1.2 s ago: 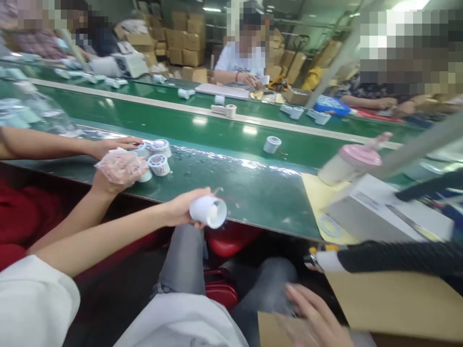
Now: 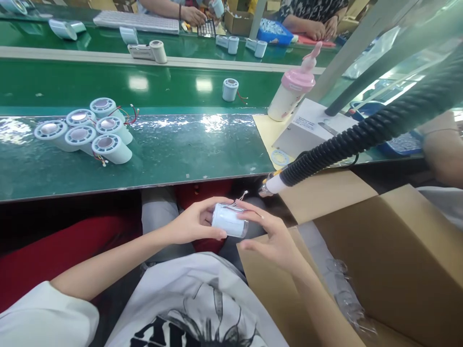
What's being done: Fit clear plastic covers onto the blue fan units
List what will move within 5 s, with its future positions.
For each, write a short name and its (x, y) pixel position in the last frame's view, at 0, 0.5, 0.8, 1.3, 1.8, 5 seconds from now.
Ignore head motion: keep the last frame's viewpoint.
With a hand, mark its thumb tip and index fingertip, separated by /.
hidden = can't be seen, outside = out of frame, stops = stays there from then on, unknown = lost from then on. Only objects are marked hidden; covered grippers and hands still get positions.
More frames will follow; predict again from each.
light blue fan unit: (229, 220) (228, 233) (229, 234) (230, 235) (231, 237) hidden
clear plastic cover: (239, 222) (238, 234) (238, 235) (239, 236) (239, 239) hidden
left hand: (228, 238)/(235, 205) (221, 256)/(239, 211) (220, 261)/(239, 210) (218, 259)/(238, 212) (217, 260)/(237, 215) (243, 216)/(240, 219)
right hand: (239, 239)/(238, 221) (239, 252)/(239, 223) (242, 253)/(242, 223) (246, 237)/(242, 221) (248, 220)/(239, 229) (350, 275)/(346, 278)

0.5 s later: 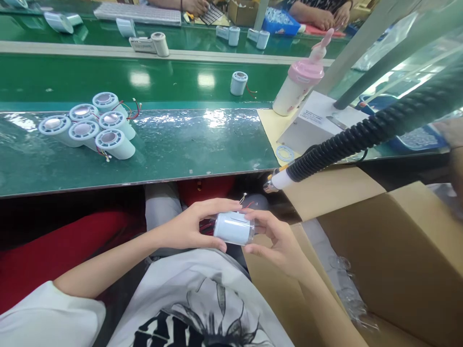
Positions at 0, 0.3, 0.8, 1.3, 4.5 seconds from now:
left hand: (225, 251)/(243, 207) (224, 256)/(243, 206) (222, 254)/(242, 208) (221, 255)/(241, 211) (247, 212)/(243, 215)
right hand: (243, 247)/(243, 218) (246, 248)/(246, 218) (250, 233)/(246, 217) (252, 216)/(243, 225) (353, 272)/(349, 274)

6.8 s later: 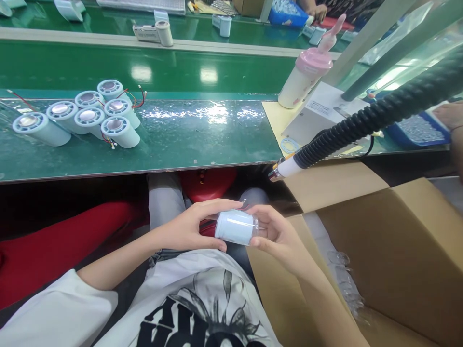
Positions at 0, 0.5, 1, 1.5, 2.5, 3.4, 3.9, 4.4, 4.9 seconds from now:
light blue fan unit: (234, 227) (234, 228) (237, 231) (236, 225) (208, 163) (187, 44) stops
clear plastic cover: (243, 228) (243, 230) (246, 232) (244, 227) (211, 164) (186, 45) stops
light blue fan unit: (120, 112) (120, 112) (120, 112) (120, 112) (120, 112) (120, 112) (109, 115) (182, 158) (218, 208)
clear plastic cover: hidden hidden hidden hidden hidden hidden hidden (309, 229) (238, 213)
left hand: (227, 252)/(244, 204) (224, 252)/(243, 208) (222, 255)/(243, 211) (225, 248)/(240, 208) (212, 170)/(214, 154) (124, 113)/(124, 104) (128, 121)/(124, 112) (183, 129)/(197, 160) (227, 212)/(227, 202)
right hand: (249, 238)/(247, 214) (252, 219)/(246, 217) (252, 206)/(238, 232) (260, 216)/(235, 222) unknown

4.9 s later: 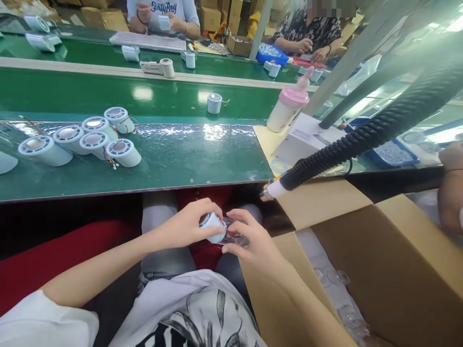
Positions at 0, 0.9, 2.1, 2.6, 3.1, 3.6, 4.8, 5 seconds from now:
light blue fan unit: (213, 227) (226, 233) (231, 238) (230, 247) (230, 248) (230, 250) (248, 213) (243, 221)
clear plastic cover: (234, 232) (238, 235) (240, 241) (239, 249) (239, 250) (239, 252) (255, 216) (250, 224)
left hand: (222, 232)/(223, 222) (225, 250)/(232, 215) (220, 262)/(238, 221) (215, 275)/(238, 227) (216, 274)/(239, 229) (216, 276)/(239, 231) (237, 228)/(253, 198) (233, 235)/(243, 206)
right hand: (226, 241)/(226, 238) (237, 253)/(237, 230) (237, 263)/(242, 234) (242, 268)/(242, 234) (247, 246)/(242, 236) (250, 227)/(238, 250) (253, 206)/(236, 218) (263, 220)/(240, 214)

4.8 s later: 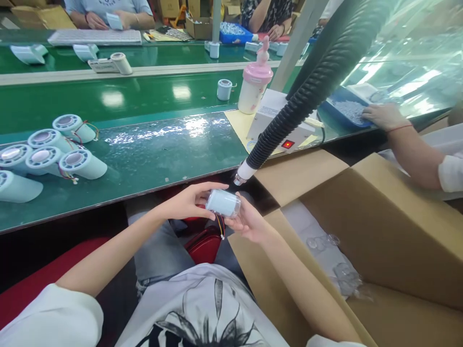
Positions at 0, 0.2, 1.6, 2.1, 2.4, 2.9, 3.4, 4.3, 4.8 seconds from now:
light blue fan unit: (222, 202) (213, 212) (171, 76) (159, 91) stops
clear plastic cover: (229, 204) (221, 214) (173, 79) (160, 95) stops
light blue fan unit: (83, 164) (83, 164) hidden (84, 171) (116, 178) (198, 229) (205, 225) (209, 234) (210, 235)
clear plastic cover: hidden hidden hidden hidden hidden (225, 211) (222, 226) (223, 232) (222, 234)
left hand: (215, 219)/(228, 187) (209, 229)/(218, 197) (179, 94)/(175, 89) (92, 170)/(81, 175) (130, 181)/(126, 175) (203, 227)/(209, 223) (210, 248)/(213, 212) (202, 261)/(213, 212) (200, 264)/(211, 215)
right hand: (234, 194)/(217, 210) (238, 207)/(218, 205) unknown

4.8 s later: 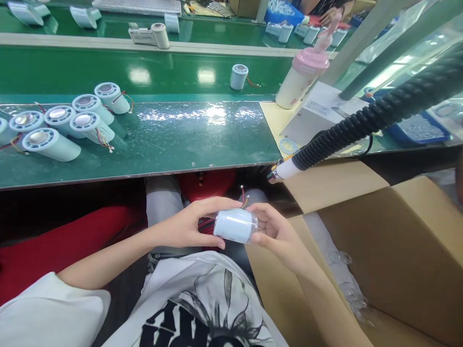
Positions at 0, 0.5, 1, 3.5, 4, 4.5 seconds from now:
light blue fan unit: (233, 226) (233, 226) (234, 229) (218, 66) stops
clear plastic cover: (243, 227) (243, 228) (245, 231) (217, 70) stops
light blue fan unit: (112, 97) (112, 97) (112, 97) hidden (142, 128) hidden
right hand: (249, 234)/(247, 213) (252, 213)/(245, 218) (249, 204)/(233, 234) unknown

